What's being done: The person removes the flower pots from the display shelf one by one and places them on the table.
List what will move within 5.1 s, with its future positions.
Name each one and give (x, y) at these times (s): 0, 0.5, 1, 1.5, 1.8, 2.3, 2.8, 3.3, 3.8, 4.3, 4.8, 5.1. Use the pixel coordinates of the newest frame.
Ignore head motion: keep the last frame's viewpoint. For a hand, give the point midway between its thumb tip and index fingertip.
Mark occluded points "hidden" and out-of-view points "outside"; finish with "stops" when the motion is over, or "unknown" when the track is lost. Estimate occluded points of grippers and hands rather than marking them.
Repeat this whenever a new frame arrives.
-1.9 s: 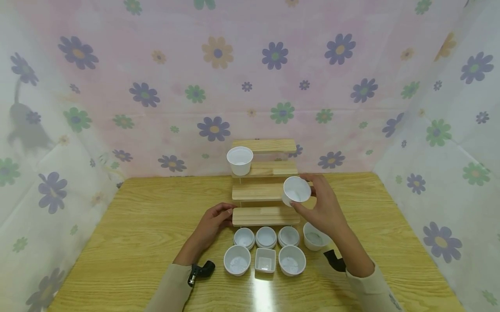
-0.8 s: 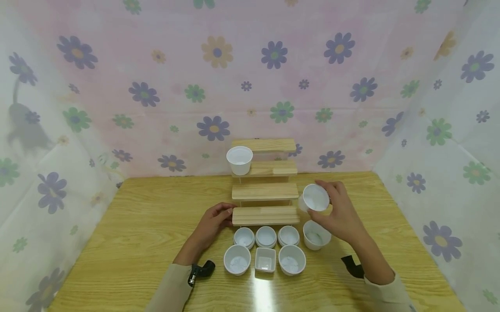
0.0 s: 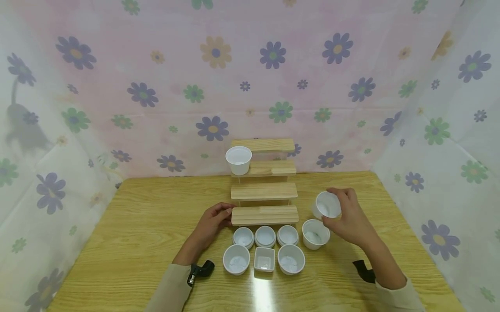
white round plastic pot: (327, 205) (333, 213) (337, 219) (339, 226) (341, 229) stops
right hand: (321, 204) (326, 211) (330, 220) (334, 227) (335, 229) (331, 226) (323, 213) (315, 201) (303, 192) (287, 184) (276, 176) (269, 168)

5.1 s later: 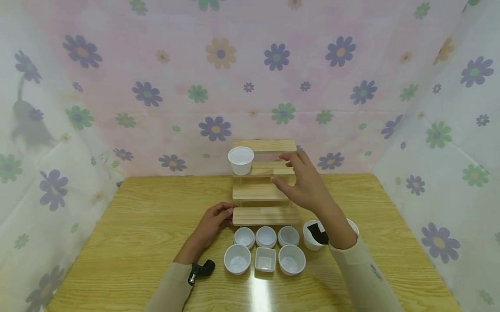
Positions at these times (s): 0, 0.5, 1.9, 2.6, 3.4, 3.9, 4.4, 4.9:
white round plastic pot: (241, 160) (241, 160) (240, 160) (240, 159) (239, 159) (242, 160) (246, 161) (254, 166)
right hand: (271, 169) (262, 163) (235, 154) (230, 154) (230, 154) (234, 155) (238, 157) (245, 163)

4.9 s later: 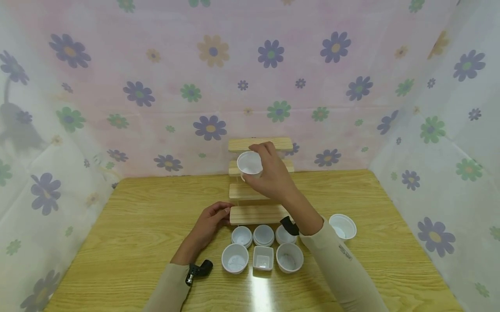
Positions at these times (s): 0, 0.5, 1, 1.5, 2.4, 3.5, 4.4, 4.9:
white round plastic pot: (250, 165) (260, 172) (273, 176) (289, 181) (308, 188) (333, 193) (353, 198) (359, 205)
right hand: (241, 162) (251, 169) (264, 174) (280, 180) (300, 186) (325, 192) (346, 196) (352, 203)

